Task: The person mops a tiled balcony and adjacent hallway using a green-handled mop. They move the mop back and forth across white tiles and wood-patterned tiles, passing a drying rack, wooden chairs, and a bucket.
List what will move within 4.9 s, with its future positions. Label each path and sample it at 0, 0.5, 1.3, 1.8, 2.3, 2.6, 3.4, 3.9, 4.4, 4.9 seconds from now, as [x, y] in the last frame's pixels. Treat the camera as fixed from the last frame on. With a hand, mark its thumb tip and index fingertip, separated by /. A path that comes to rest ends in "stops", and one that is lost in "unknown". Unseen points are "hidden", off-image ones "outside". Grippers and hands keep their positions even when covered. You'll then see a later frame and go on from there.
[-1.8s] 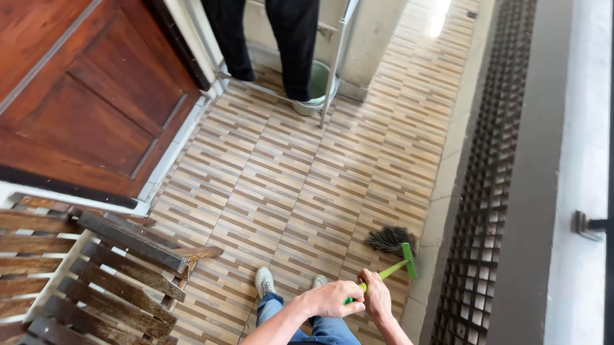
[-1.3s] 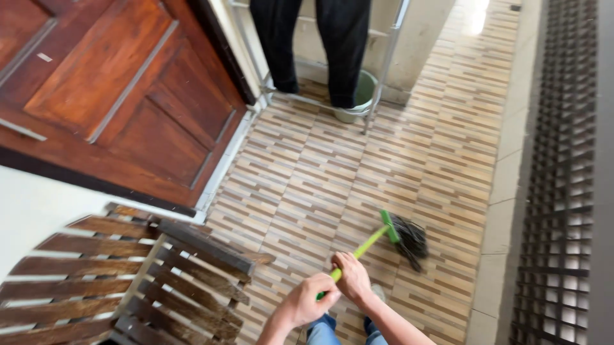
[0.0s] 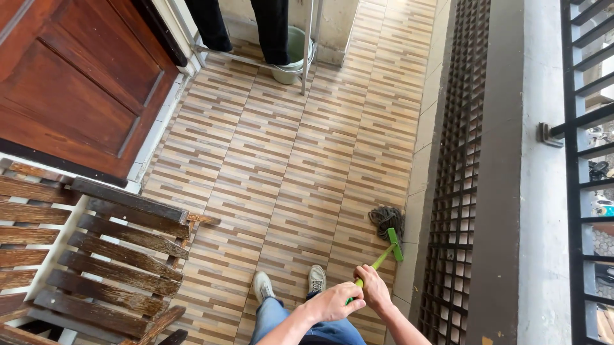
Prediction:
green-handled string mop: [385, 254] [275, 247] [326, 305] outside [222, 340] outside outside outside outside outside
left hand: [363, 303]/[357, 303] [231, 311]/[231, 314] outside outside outside outside outside outside outside outside
right hand: [354, 279]/[357, 279] [239, 283]/[242, 277] [303, 341]/[306, 334] outside outside outside outside outside outside outside

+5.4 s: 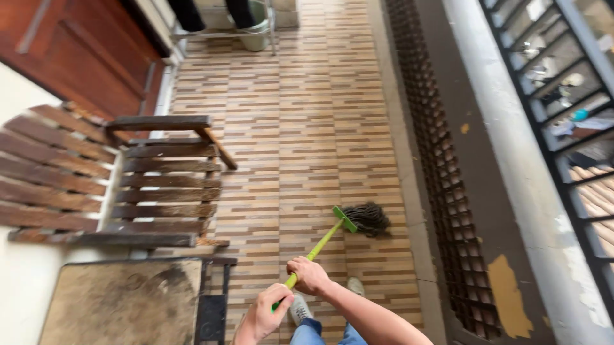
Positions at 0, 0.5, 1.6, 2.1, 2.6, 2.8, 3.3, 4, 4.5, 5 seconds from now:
green-handled string mop: [326, 237] [260, 270] [351, 317] outside outside outside outside outside outside outside
left hand: [293, 296]/[290, 303] [254, 333]/[255, 335] outside outside outside outside outside outside outside outside
right hand: [291, 280]/[291, 274] [248, 318]/[248, 313] outside outside outside outside outside outside outside outside

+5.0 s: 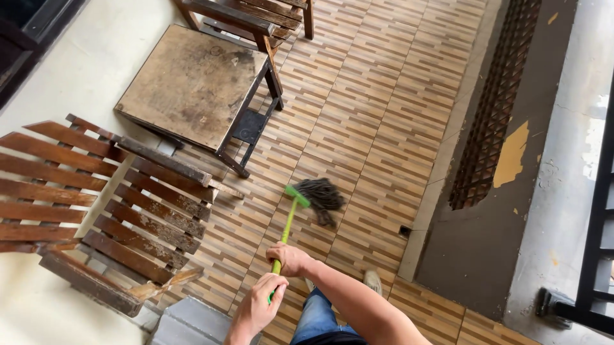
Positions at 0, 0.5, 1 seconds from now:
green-handled string mop: [290, 219] [367, 257] [391, 285]
left hand: [284, 286]/[286, 287] [376, 323]/[377, 325] outside
right hand: [273, 269]/[273, 265] [349, 294]/[351, 292] [371, 316]/[371, 315]

